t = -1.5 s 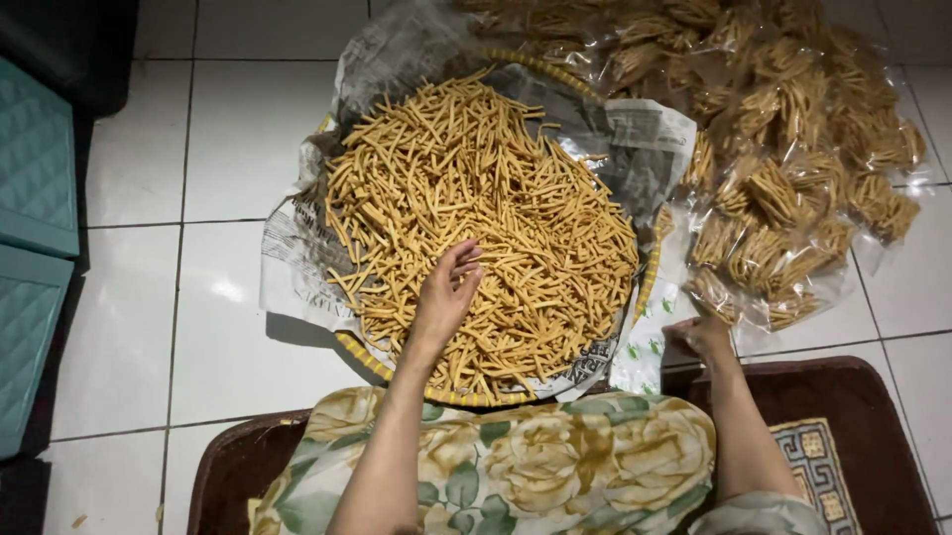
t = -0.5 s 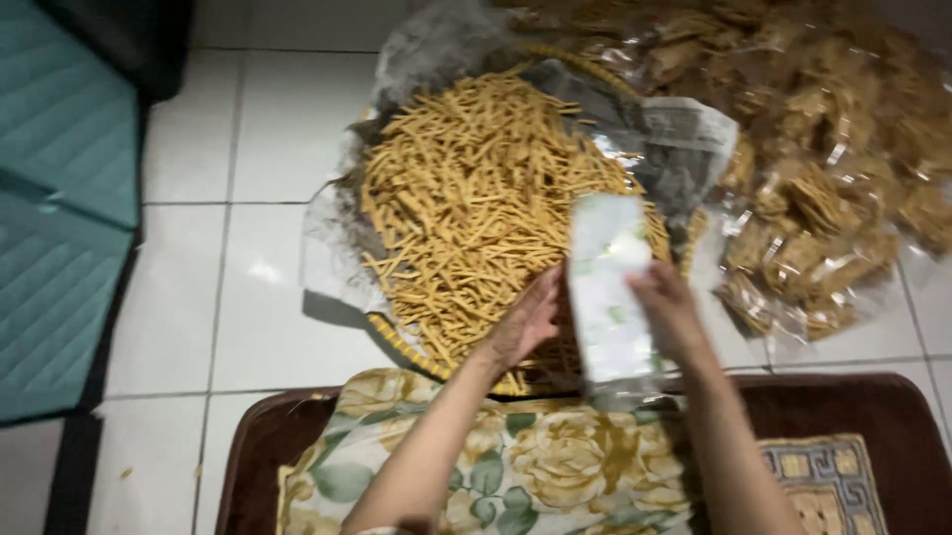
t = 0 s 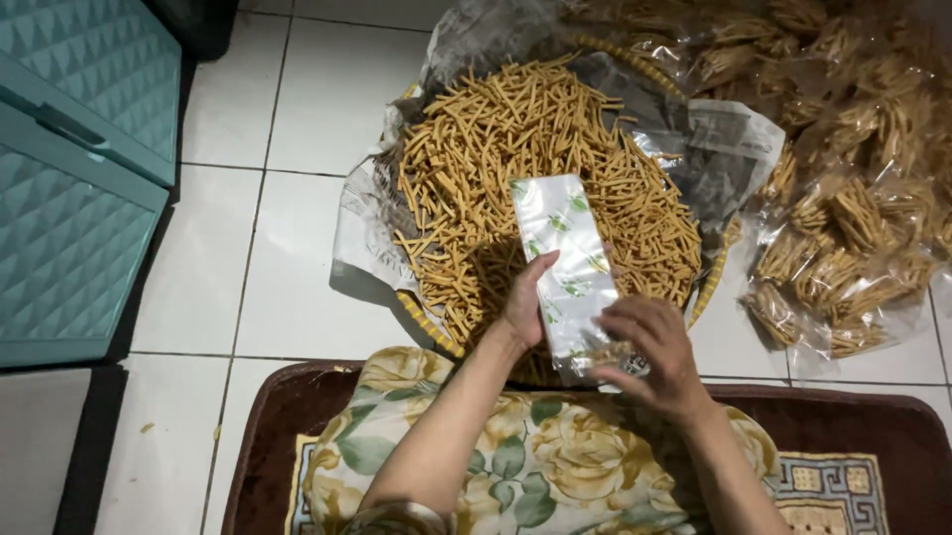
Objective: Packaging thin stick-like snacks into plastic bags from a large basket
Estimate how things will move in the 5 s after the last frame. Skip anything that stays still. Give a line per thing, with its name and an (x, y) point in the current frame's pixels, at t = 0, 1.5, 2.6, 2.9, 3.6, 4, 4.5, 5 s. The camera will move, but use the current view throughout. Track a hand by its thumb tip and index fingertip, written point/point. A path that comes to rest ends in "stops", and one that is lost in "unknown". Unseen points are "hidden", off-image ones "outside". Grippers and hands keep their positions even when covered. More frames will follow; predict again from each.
white pack of bags with green print: (567, 275) (557, 277) (583, 282) (660, 305) (710, 353) hidden hidden hidden
stack of plain empty plastic bags: hidden hidden hidden hidden outside (722, 341) (740, 334) (740, 334)
single clear plastic bag: hidden hidden hidden hidden hidden hidden (717, 329) (654, 303)
left hand: (562, 251)/(587, 261) (562, 247)/(590, 254) (593, 239)/(610, 254) (655, 260)/(663, 272) (708, 353)/(691, 342) (728, 353)/(707, 337) (709, 324)/(698, 306) (659, 294)/(655, 284)
right hand: (584, 372)/(596, 319) (587, 342)/(582, 336) (612, 335)/(607, 334) (716, 398)/(719, 397) outside (714, 397)/(721, 394) (669, 380)/(674, 376) (643, 321)/(646, 320)

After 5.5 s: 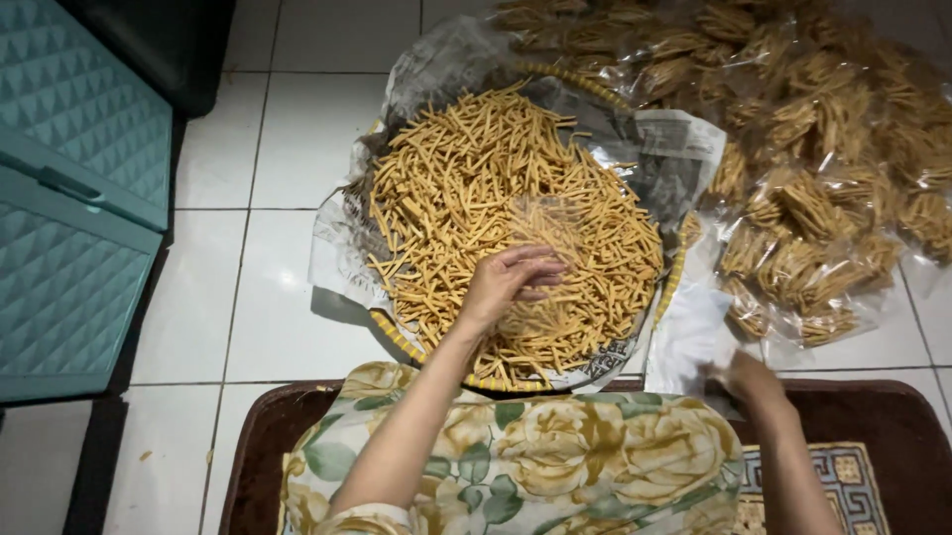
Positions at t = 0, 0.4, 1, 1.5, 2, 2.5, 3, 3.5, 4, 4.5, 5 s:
stack of plain empty plastic bags: (690, 336) (667, 314) stops
single clear plastic bag: (544, 256) (515, 265) (509, 273) (513, 287) (508, 282) (518, 284) (446, 197) (454, 196) (461, 203) stops
left hand: (543, 263)/(552, 249) (520, 280)/(506, 234) (505, 258)/(496, 267) (513, 255)/(508, 262) (506, 267)/(501, 265) (511, 291)/(500, 294) (440, 228)/(444, 210) (452, 228)/(453, 213) (451, 230)/(456, 217) stops
right hand: (697, 369)/(713, 366) (526, 237)/(523, 229) (507, 258)/(511, 263) (516, 271)/(527, 284) (510, 279)/(512, 269) (525, 285)/(534, 285) (601, 173)/(617, 157) (582, 191)/(572, 176) (610, 249)/(591, 201) (616, 256)/(607, 213) (612, 231)/(621, 218)

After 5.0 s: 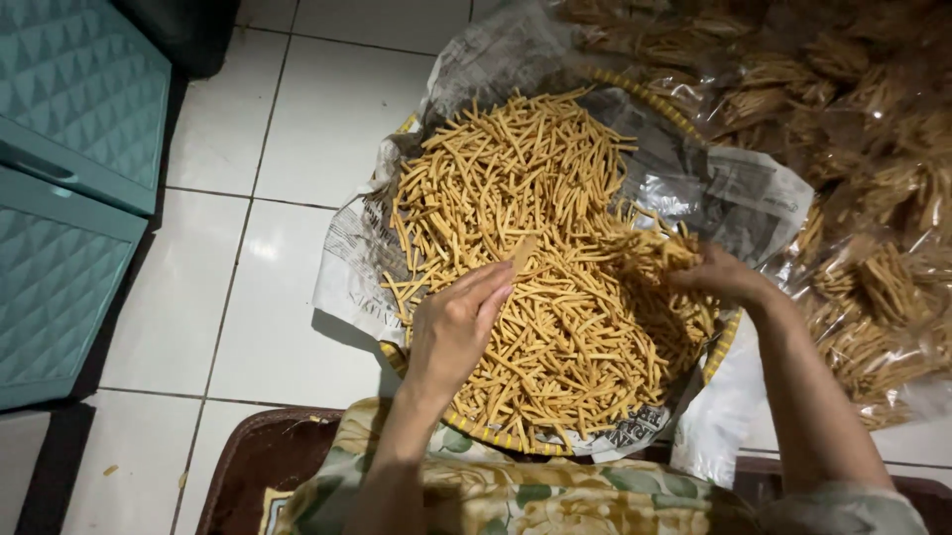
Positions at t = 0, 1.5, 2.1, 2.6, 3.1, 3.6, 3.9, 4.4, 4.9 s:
single clear plastic bag: (519, 260) (526, 247) (548, 259) (545, 254) (572, 262) (579, 263) (585, 275) (535, 249) (574, 245)
handful of stick snacks: (662, 260) (583, 312) (599, 318) (574, 311) (556, 351) (558, 349) (559, 346) (562, 336) (569, 343)
left hand: (504, 288)/(511, 270) (532, 299)/(520, 250) (547, 301)/(542, 278) (528, 288)/(561, 299) (558, 282)/(566, 283) (548, 291)/(560, 277) (557, 283)/(576, 288) (528, 277)/(535, 270) (548, 300)/(573, 277)
right hand: (670, 281)/(678, 263) (575, 321)/(574, 308) (595, 285)/(587, 283) (547, 316)/(555, 301) (542, 376)/(534, 337) (549, 360)/(556, 315) (545, 360)/(535, 316) (549, 371)/(529, 310) (581, 368)/(556, 333)

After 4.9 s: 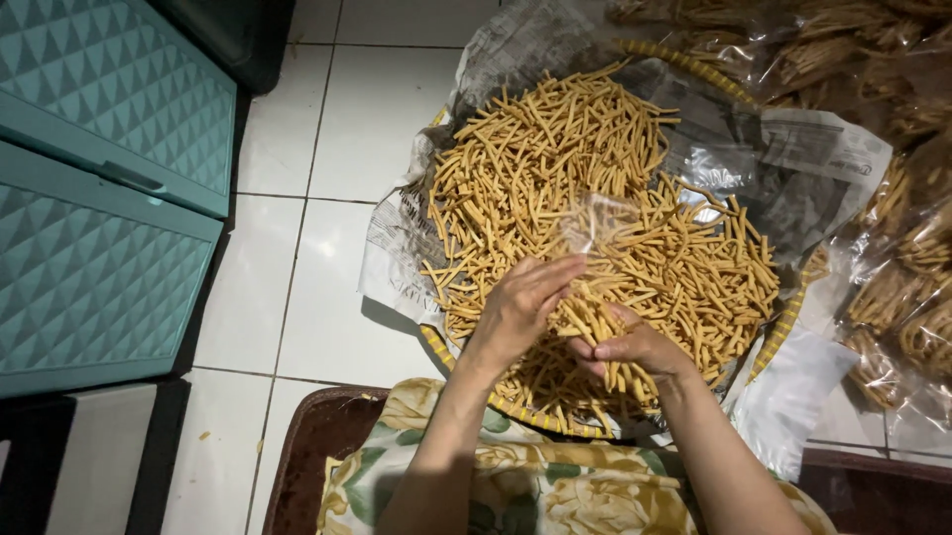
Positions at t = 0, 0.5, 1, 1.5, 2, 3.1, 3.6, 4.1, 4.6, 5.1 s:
single clear plastic bag: (592, 232) (566, 232) (578, 233) (572, 229) (572, 240) (580, 253) (576, 257) (576, 252) (580, 256) (592, 248)
handful of stick snacks: (599, 330) (603, 310) (613, 319) (612, 308) (610, 305) (611, 303) (602, 297) (608, 296) (599, 293) (612, 293)
left hand: (569, 287)/(592, 264) (561, 291)/(586, 250) (567, 299)/(607, 261) (575, 300)/(604, 270) (581, 297)/(602, 281) (580, 295)/(601, 278) (619, 314)/(618, 285) (596, 302)/(610, 289) (598, 308)/(612, 286) (610, 314)/(631, 305)
right hand: (611, 355)/(587, 321) (588, 319)/(584, 287) (592, 316)/(581, 292) (586, 309)/(589, 289) (587, 323)/(592, 292) (589, 306)/(596, 287) (584, 331)/(603, 271) (582, 316)/(608, 263) (587, 328)/(617, 252) (597, 327)/(607, 266)

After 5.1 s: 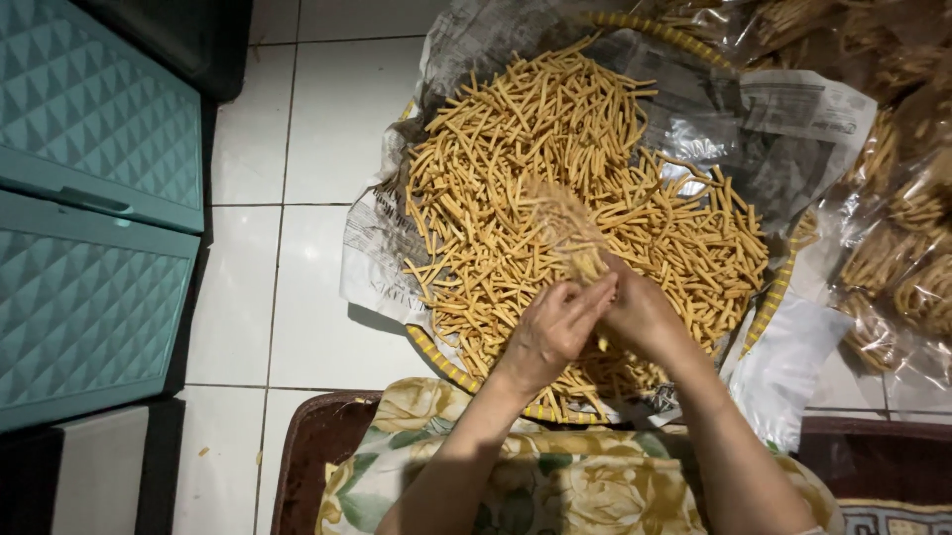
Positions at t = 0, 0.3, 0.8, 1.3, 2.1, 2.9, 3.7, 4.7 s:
single clear plastic bag: (568, 238) (562, 246) (558, 255) (583, 245) (542, 272) (534, 275) (551, 276) (561, 340)
handful of stick snacks: (593, 282) (592, 285) (591, 288) (594, 279) (578, 298) (567, 298) (563, 290) (551, 356)
left hand: (590, 306)/(611, 294) (591, 310)/(613, 301) (584, 316)/(615, 304) (582, 298)/(584, 296) (598, 318)/(599, 314) (588, 309)/(590, 302) (578, 291)/(578, 280) (545, 280)/(571, 260)
right hand: (580, 319)/(587, 254) (597, 318)/(588, 271) (592, 329)/(586, 254) (572, 318)/(599, 246) (578, 341)/(580, 243) (575, 336)/(578, 265) (562, 322)/(570, 256) (591, 298)/(596, 304)

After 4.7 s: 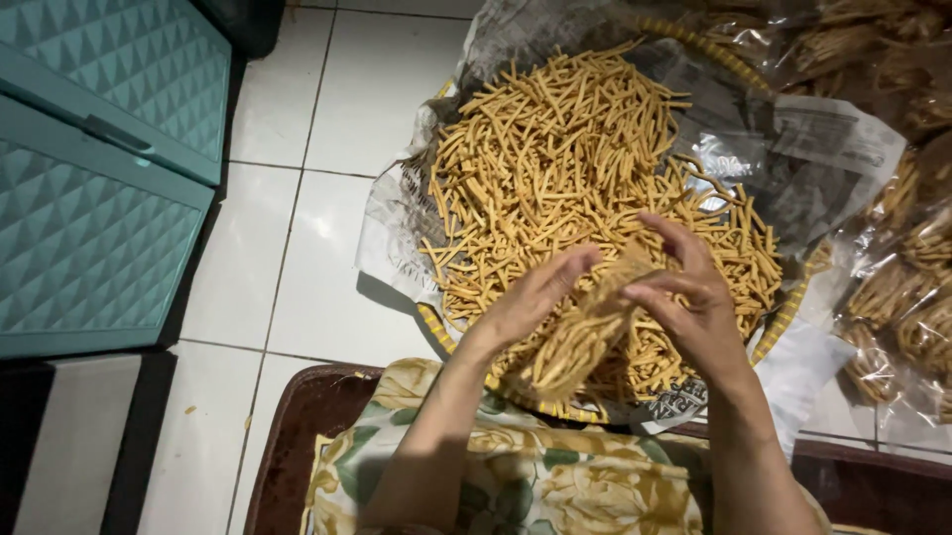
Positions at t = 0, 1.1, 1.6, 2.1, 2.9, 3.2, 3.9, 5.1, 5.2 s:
single clear plastic bag: (588, 327) (640, 312) (632, 322) (629, 317) (629, 334) (614, 327) (633, 329) (636, 319) (633, 320)
handful of stick snacks: (576, 342) (620, 317) (620, 326) (617, 318) (617, 338) (608, 333) (611, 342) (626, 321) (624, 322)
left hand: (582, 264)/(602, 251) (588, 336)/(611, 299) (614, 369)/(613, 322) (588, 339)/(608, 309) (629, 382)/(632, 336) (630, 366)/(630, 335) (612, 338)/(630, 333) (621, 345)/(631, 303) (617, 342)/(624, 300)
right hand: (626, 287)/(628, 294) (688, 310)/(683, 310) (658, 314)/(636, 291) (664, 310)/(649, 296) (652, 320)/(642, 317) (688, 278)/(644, 293) (673, 352)/(653, 264) (673, 317)/(653, 316) (675, 316)/(652, 319)

